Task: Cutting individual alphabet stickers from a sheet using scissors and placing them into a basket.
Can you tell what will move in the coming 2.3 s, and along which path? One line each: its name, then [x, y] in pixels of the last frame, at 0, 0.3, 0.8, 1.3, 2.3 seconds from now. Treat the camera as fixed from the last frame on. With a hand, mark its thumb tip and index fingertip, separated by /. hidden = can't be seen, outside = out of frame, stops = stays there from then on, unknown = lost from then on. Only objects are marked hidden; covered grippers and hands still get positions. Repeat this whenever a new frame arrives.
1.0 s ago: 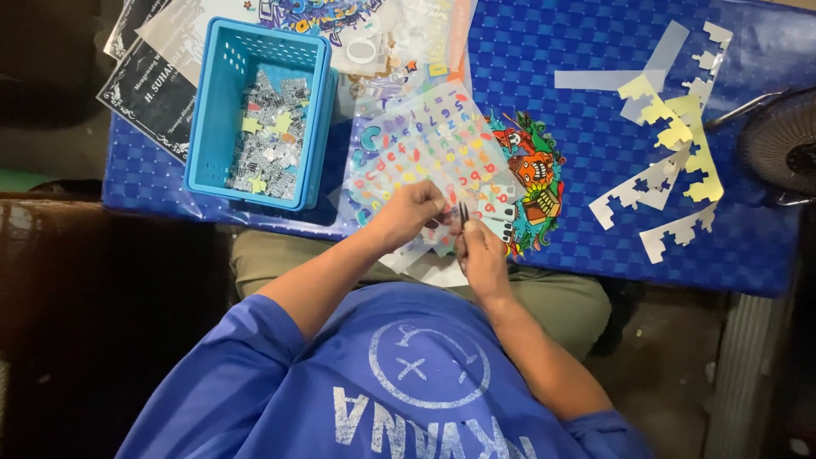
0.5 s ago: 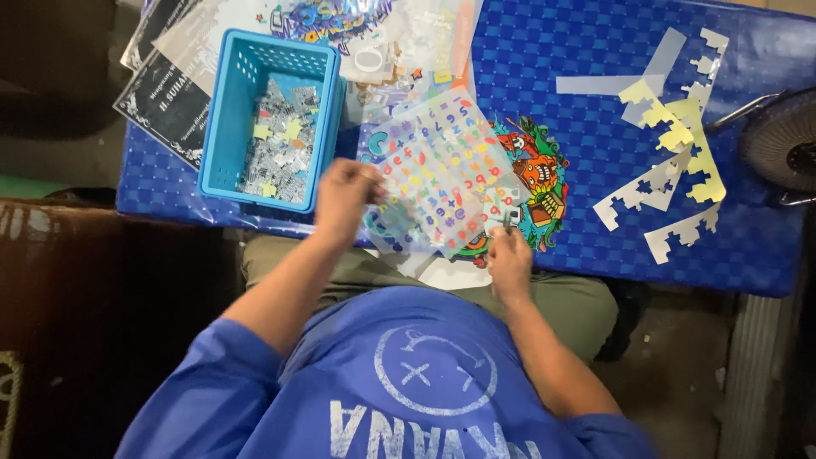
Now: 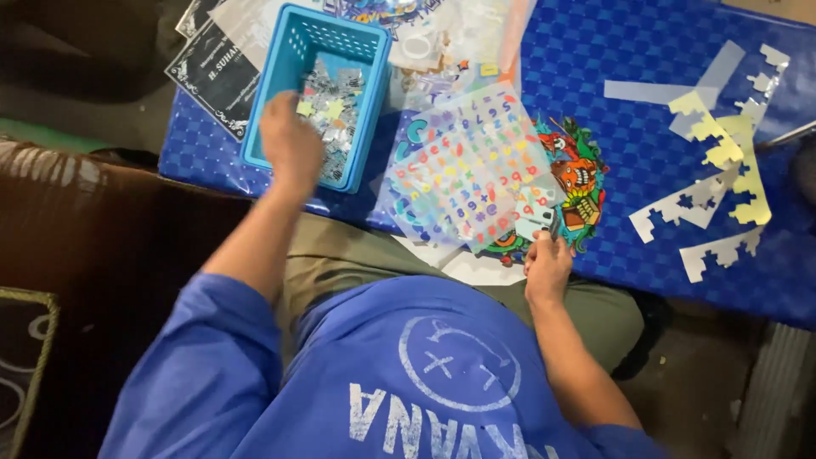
small dark scissors: [555, 229] [541, 237] [467, 246] [494, 235] [500, 213]
left hand: [299, 120]/[298, 101] [424, 223]/[419, 188] [422, 216]/[413, 186] [412, 234]/[408, 194] [437, 243]/[450, 206]
right hand: [542, 235]/[534, 240] [526, 234]/[520, 240] [455, 254]/[445, 244] [482, 243]/[476, 230] [480, 216]/[472, 213]

